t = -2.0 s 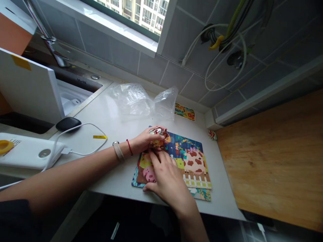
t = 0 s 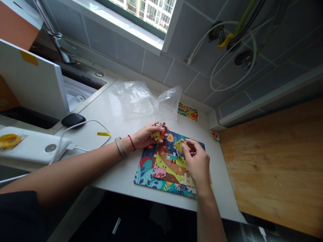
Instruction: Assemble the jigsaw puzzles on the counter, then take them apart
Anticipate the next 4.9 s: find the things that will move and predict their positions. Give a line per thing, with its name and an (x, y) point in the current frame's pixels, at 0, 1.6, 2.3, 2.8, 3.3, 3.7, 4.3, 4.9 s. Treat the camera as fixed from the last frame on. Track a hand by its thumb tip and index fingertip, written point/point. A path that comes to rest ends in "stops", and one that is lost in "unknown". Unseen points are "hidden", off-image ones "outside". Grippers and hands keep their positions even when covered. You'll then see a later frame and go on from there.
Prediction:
farm jigsaw with cow and fence: (186, 171) (186, 171) (186, 171) (186, 171) (186, 171) (186, 171) (198, 166) (190, 173)
pink and green pig jigsaw pieces: (182, 147) (191, 154) (179, 151) (177, 147) (160, 137) hidden hidden hidden
right hand: (183, 144)/(184, 141) (192, 150)/(192, 152) (177, 153)/(184, 147) (174, 148)/(175, 146) (167, 140)/(176, 127) (159, 177)/(161, 150) (160, 174)/(161, 146) (171, 154)/(167, 146)

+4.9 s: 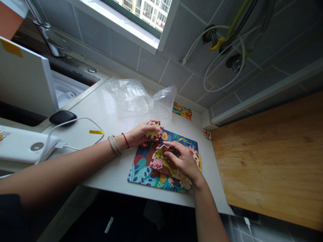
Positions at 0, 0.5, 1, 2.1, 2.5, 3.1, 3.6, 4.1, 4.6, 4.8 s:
stack of jigsaw pieces: (153, 130) (156, 141) (156, 138) (157, 134) stops
farm jigsaw with cow and fence: (183, 169) (178, 160) (176, 158) (186, 159) (187, 161) (187, 161) (185, 160) (182, 163) (187, 159) (187, 159)
left hand: (162, 130)/(160, 123) (166, 133)/(167, 134) (164, 143)/(166, 131) (166, 143)/(163, 130) (165, 140)/(164, 128) (165, 140)/(165, 128) (163, 136)/(163, 125) stops
right hand: (165, 152)/(162, 144) (175, 135)/(177, 127) (176, 129)/(178, 123) (169, 128)/(171, 126) (177, 127)/(175, 127) (167, 133)/(170, 128) (162, 156)/(168, 151) (172, 147)/(175, 142) (175, 142)/(174, 143) (169, 136)/(169, 134)

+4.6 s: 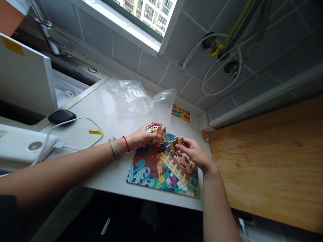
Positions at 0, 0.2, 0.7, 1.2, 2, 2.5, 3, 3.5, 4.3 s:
stack of jigsaw pieces: (156, 134) (157, 135) (158, 134) (157, 136) (159, 135) (162, 138) (161, 139) (161, 143) (162, 143)
left hand: (163, 138)/(162, 126) (164, 137)/(163, 126) (162, 149)/(164, 122) (158, 152)/(166, 124) (162, 143)/(164, 129) (161, 147)/(168, 130) (162, 154)/(166, 126) (167, 159)/(168, 130) (165, 161)/(168, 131)
right hand: (173, 143)/(172, 145) (168, 137)/(168, 135) (160, 139)/(163, 127) (161, 142)/(163, 127) (164, 140)/(165, 127) (162, 144)/(165, 130) (158, 147)/(163, 132) (158, 147)/(158, 136) (156, 148)/(158, 134)

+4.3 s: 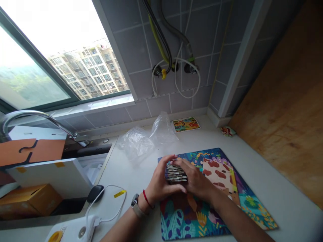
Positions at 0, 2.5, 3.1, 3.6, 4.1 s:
stack of jigsaw pieces: (176, 173) (229, 125) (226, 126) stops
left hand: (187, 194)/(175, 156) (176, 170)/(181, 172) stops
right hand: (175, 181)/(168, 165) (219, 128)/(225, 125) (218, 132)/(225, 123) (219, 127)/(224, 123) (216, 128)/(220, 127)

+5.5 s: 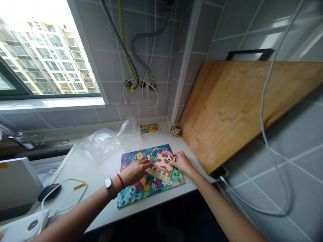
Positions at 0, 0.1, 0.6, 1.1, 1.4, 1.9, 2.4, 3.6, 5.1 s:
farm jigsaw with cow and fence: (163, 166) (163, 166) (166, 166) (166, 165) (165, 165) (168, 166) (169, 168) stops
left hand: (145, 172)/(154, 167) (145, 171)/(154, 167) (148, 172)/(155, 164) (147, 177)/(151, 166) (147, 173)/(150, 167) (152, 160)/(153, 163) (157, 183)/(167, 158) (160, 181)/(166, 170) (160, 174)/(162, 162)
right hand: (170, 164)/(172, 156) (170, 163)/(173, 157) (174, 156)/(174, 156) (179, 156)/(178, 157) (179, 157)/(180, 151) (179, 157)/(178, 154) (171, 168)/(170, 159) (172, 167)/(169, 162) (170, 179)/(168, 175)

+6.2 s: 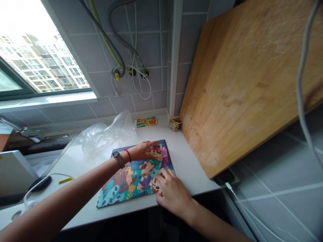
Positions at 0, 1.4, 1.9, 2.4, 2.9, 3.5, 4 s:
farm jigsaw with cow and fence: (157, 171) (146, 166) (147, 167) (145, 162) (142, 152) (138, 156) (138, 156)
left hand: (156, 158)/(161, 145) (146, 153)/(151, 146) (142, 157)/(147, 147) (129, 144)/(135, 137) (130, 143)/(136, 139) (127, 139)/(138, 138) (134, 144)/(141, 142)
right hand: (159, 192)/(154, 181) (146, 177)/(140, 165) (147, 182)/(146, 163) (147, 174)/(145, 161) (141, 158)/(146, 149) (136, 161)/(140, 155) (133, 162)/(134, 152)

